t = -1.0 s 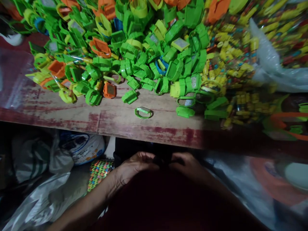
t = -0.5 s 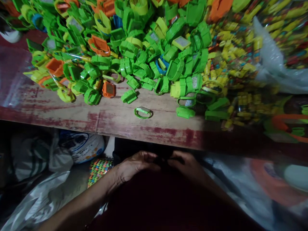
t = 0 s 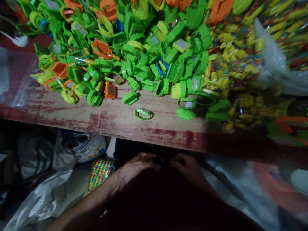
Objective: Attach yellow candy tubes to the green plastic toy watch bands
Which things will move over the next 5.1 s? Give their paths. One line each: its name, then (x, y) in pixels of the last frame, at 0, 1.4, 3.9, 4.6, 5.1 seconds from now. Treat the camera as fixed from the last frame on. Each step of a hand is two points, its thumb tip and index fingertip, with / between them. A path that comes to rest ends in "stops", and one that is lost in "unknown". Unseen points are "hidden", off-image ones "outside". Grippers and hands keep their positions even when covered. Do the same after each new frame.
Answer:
left hand: (161, 167)/(161, 160) (172, 168)/(169, 161) (149, 175)/(149, 169) (120, 178)/(121, 171) (125, 172)/(129, 159)
right hand: (173, 161)/(171, 165) (177, 152)/(175, 158) unknown

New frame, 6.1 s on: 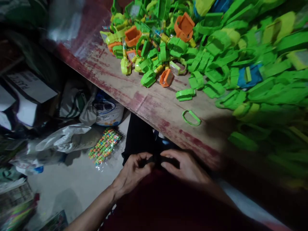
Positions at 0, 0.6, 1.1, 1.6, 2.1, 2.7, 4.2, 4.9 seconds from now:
left hand: (156, 164)/(156, 167) (161, 165)/(163, 165) (161, 165)/(161, 168) (161, 163)/(160, 169) (162, 164)/(160, 171) (163, 161)/(162, 174) (167, 163)/(164, 164) (166, 165)/(162, 163)
right hand: (164, 163)/(159, 158) (167, 159)/(159, 157) (165, 160)/(165, 171) (167, 159)/(167, 169) (167, 159)/(165, 167) (171, 158)/(170, 166) (166, 158)/(160, 161) (171, 151)/(164, 155)

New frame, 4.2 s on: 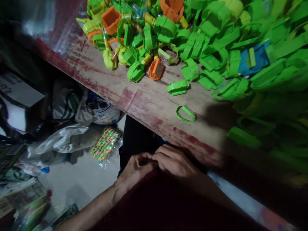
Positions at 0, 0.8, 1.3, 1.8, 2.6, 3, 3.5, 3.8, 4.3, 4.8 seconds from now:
left hand: (160, 165)/(158, 165) (160, 166)/(156, 163) (150, 160)/(150, 156) unknown
right hand: (160, 159)/(153, 163) (163, 152)/(158, 156) (154, 166)/(148, 153) (153, 165)/(150, 163) (158, 170)/(154, 162) (158, 166)/(160, 161) (155, 167)/(155, 161) (152, 162)/(157, 164) (160, 168)/(155, 169) (163, 158)/(159, 164)

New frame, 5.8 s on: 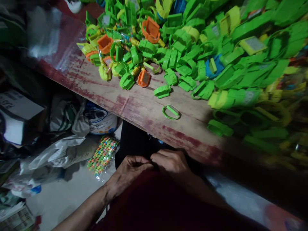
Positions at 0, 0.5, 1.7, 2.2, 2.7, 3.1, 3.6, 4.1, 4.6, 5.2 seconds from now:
left hand: (154, 166)/(152, 171) (154, 167)/(152, 166) (153, 159)/(145, 165) (148, 159)/(140, 166) (151, 162)/(149, 167) (154, 163)/(155, 164) (152, 160)/(152, 163) (156, 166)/(159, 162) (152, 164)/(156, 159) (156, 162)/(161, 162)
right hand: (155, 158)/(155, 164) (153, 157)/(152, 162) (170, 167)/(161, 161) (163, 169)/(158, 166) (159, 166)/(159, 170) (161, 167)/(168, 171) (157, 163)/(159, 167) (160, 158)/(159, 162) (161, 156)/(164, 163) (172, 158)/(174, 166)

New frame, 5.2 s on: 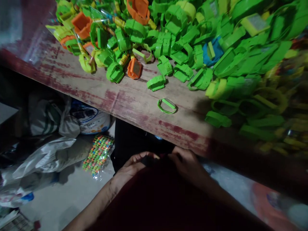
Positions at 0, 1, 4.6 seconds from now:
left hand: (155, 160)/(160, 159) (163, 166)/(162, 166) (143, 140)/(145, 140)
right hand: (171, 154)/(174, 162) (174, 154)/(177, 162) (199, 202)/(195, 209)

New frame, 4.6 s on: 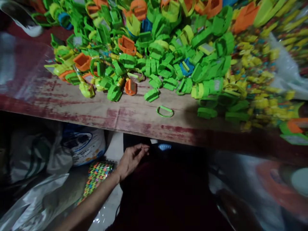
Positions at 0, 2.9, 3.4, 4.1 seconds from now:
orange toy watch: (130, 87) (130, 87) (137, 81) (140, 90)
left hand: (149, 147)/(150, 147) (114, 100)/(113, 95) (120, 101)/(111, 88) (168, 194)/(168, 188)
right hand: (216, 189)/(216, 200) (137, 74)/(135, 71) (139, 102)/(131, 93) (178, 188)/(174, 187)

